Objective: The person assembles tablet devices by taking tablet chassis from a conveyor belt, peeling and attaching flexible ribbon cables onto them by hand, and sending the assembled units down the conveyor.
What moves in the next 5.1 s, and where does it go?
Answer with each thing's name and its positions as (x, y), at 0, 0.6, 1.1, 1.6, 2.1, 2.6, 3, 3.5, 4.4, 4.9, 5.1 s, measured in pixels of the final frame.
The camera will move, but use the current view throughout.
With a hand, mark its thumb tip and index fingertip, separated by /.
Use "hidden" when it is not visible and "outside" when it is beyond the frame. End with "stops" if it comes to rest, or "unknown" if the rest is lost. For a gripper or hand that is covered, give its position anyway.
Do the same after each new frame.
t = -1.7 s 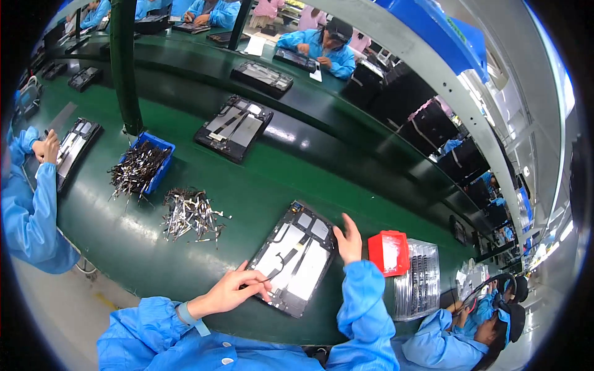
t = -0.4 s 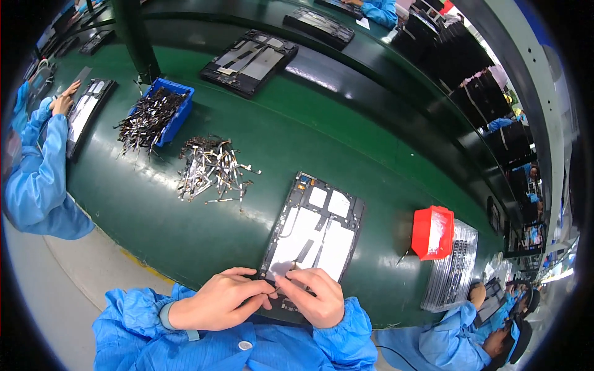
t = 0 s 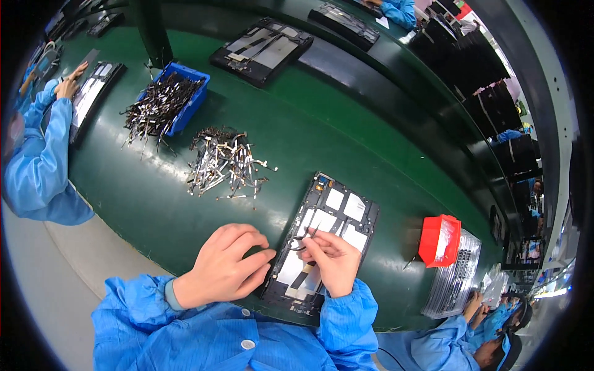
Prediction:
black tablet chassis with silver panels: (322, 245) (322, 245) (322, 245) (322, 245) (322, 245) (322, 245) (322, 245) (327, 253) (365, 98) (378, 80) (378, 80)
thin black ribbon cable: (302, 241) (303, 236) (301, 237) (304, 234) (308, 228) (307, 229) (309, 229) (308, 232) hidden hidden hidden
thin black ribbon cable: hidden hidden hidden hidden hidden hidden hidden hidden hidden (275, 184) (315, 198)
left hand: (260, 266)/(270, 254) (267, 251)/(279, 241) (268, 255)/(278, 245) (287, 269)/(293, 260) (292, 267)/(293, 256) (291, 268)/(294, 255) (293, 266)/(296, 254) (280, 276)/(285, 248) (267, 177)/(265, 171) (269, 191)/(272, 166) (256, 218)/(266, 186)
right hand: (305, 241)/(306, 232) (304, 237)/(309, 232) (302, 238)/(305, 234) (309, 236)/(312, 229) (312, 229)/(317, 221) (314, 221)/(318, 214) (315, 241)/(314, 220) (354, 270)/(367, 249) (379, 124)/(388, 115) (285, 177)/(286, 165) (323, 188)/(325, 170)

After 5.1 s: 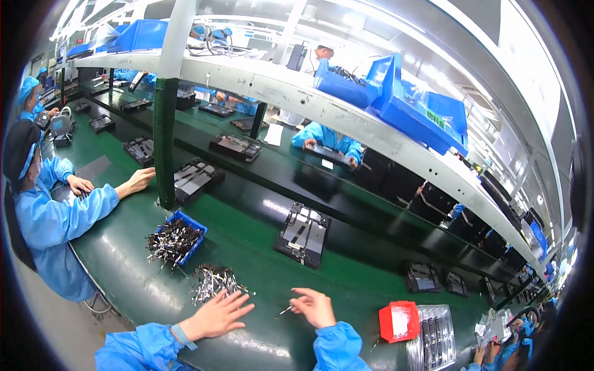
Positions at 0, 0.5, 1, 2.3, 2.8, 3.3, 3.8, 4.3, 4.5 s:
black tablet chassis with silver panels: (422, 277) (422, 277) (422, 277) (422, 277) (407, 269) (400, 264) (320, 326) (305, 332) (301, 337)
thin black ribbon cable: (286, 310) (297, 326) (293, 347) (300, 343) (303, 349) (304, 352) (302, 346) (291, 350) (289, 361)
left hand: (243, 325)/(249, 303) (279, 336)/(286, 334) (289, 350)/(294, 348) (282, 348)/(294, 346) (283, 354)/(289, 353) (285, 356)/(290, 356) (283, 360)/(291, 357) (277, 369)/(283, 367) outside
right hand: (291, 302)/(291, 290) (299, 325)/(302, 306) (297, 350)/(299, 343) (408, 320)/(412, 320) (419, 280)/(430, 274) (420, 266)/(423, 269) (352, 292)/(348, 288) (324, 358)/(345, 338) (315, 365)/(326, 346)

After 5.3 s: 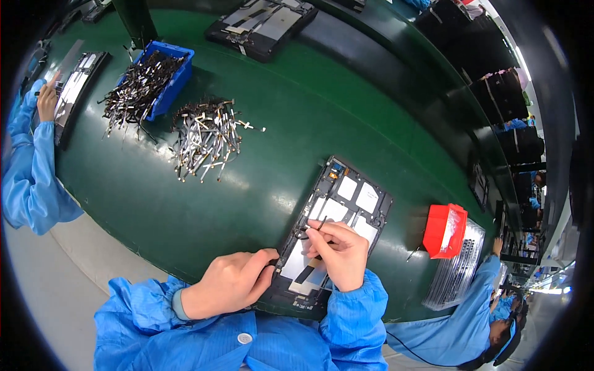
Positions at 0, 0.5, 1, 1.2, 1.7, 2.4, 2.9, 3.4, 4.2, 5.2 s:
black tablet chassis with silver panels: (332, 234) (332, 234) (332, 234) (332, 234) (332, 234) (332, 234) (332, 234) (337, 236) (357, 72) (376, 54)
thin black ribbon cable: (311, 232) (316, 223) (318, 221) (313, 224) (317, 220) (319, 218) (320, 220) (314, 219) hidden hidden
left hand: (269, 270)/(272, 256) (270, 248)/(287, 233) (273, 258)/(280, 245) (297, 266)/(301, 256) (301, 258)/(303, 248) (303, 257)/(302, 252) (308, 260)/(306, 249) (295, 274)/(295, 233) (231, 117)/(227, 116) (291, 254)/(302, 252)
right hand: (309, 233)/(310, 220) (310, 232)/(324, 202) (308, 232)/(323, 202) (309, 231)/(320, 203) (317, 218)/(319, 210) (322, 209)/(327, 204) (329, 232)/(327, 210) (369, 270)/(398, 248) (369, 101)/(375, 92) (318, 239)/(300, 222)

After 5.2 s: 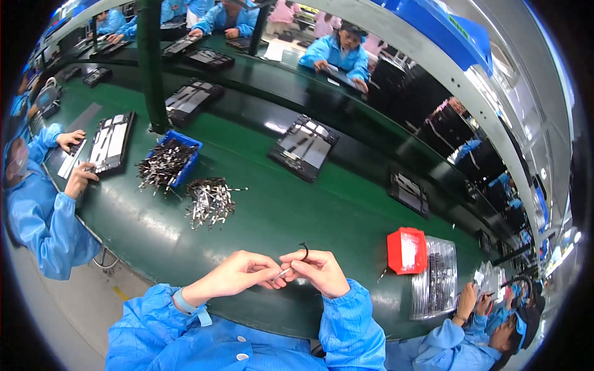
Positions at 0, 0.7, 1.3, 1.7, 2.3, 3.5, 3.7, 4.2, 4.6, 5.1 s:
black tablet chassis with silver panels: (408, 194) (408, 194) (408, 194) (408, 194) (408, 194) (328, 249) (309, 266) (304, 273) stops
thin black ribbon cable: (297, 261) (307, 271) (314, 259) (325, 264) (319, 267) (291, 264) (298, 288) (291, 295) (286, 275) (292, 264)
left hand: (276, 271)/(284, 275) (289, 285)/(299, 273) (294, 286)/(307, 272) (302, 275)/(315, 267) (297, 280)/(308, 276) (274, 268)/(280, 265) (279, 301)/(284, 299) (272, 313)/(277, 308) (270, 298)/(272, 293) (259, 280)/(265, 269)
right hand: (293, 262)/(280, 254) (307, 278)/(311, 270) (312, 276)/(316, 268) (368, 264)/(367, 259) (418, 247)/(424, 238) (366, 208)/(358, 200) (333, 229)/(333, 215) (314, 295)/(307, 278) (290, 279)/(288, 272) (289, 270)/(293, 251)

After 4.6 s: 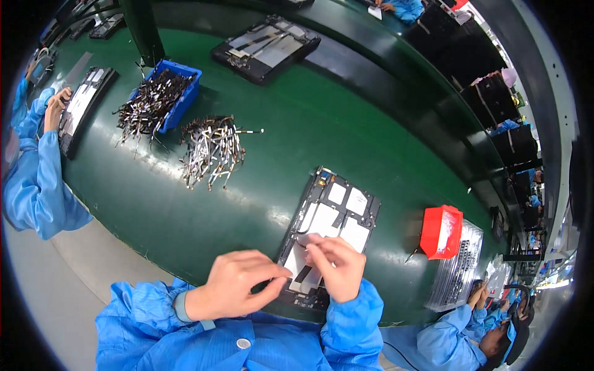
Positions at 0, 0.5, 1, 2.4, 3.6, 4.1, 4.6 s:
thin black ribbon cable: (304, 245) (313, 230) (309, 227) stops
left hand: (281, 279)/(285, 273) (270, 250)/(278, 238) (273, 246)/(285, 237) (298, 258)/(302, 248) (298, 255)/(301, 249) (299, 257)/(302, 247) (284, 271)/(290, 251)
right hand: (309, 250)/(307, 241) (308, 237)/(316, 212) (306, 238)/(315, 208) (314, 228)/(313, 218) (317, 215)/(322, 211) (315, 237)/(317, 220) (353, 240)/(361, 218)

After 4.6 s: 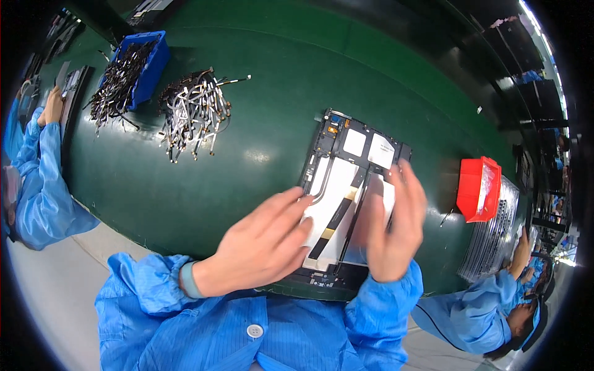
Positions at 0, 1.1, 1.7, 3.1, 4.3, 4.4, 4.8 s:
black tablet chassis with silver panels: (348, 201) (362, 159) (376, 32) outside stops
thin black ribbon cable: hidden hidden hidden (217, 112) (351, 259) (371, 242) (348, 243)
left hand: (298, 245)/(303, 221) (269, 179)/(272, 163) (230, 95)/(230, 94) (166, 145)/(186, 132) (323, 276)/(355, 259) (329, 272)/(358, 252) (343, 262)/(352, 247)
right hand: (383, 202)/(392, 173) (407, 197)/(442, 162) (404, 49)/(420, 36) (238, 98)/(229, 95) (355, 263)/(357, 249) (372, 262)/(376, 250) (354, 254)/(363, 245)

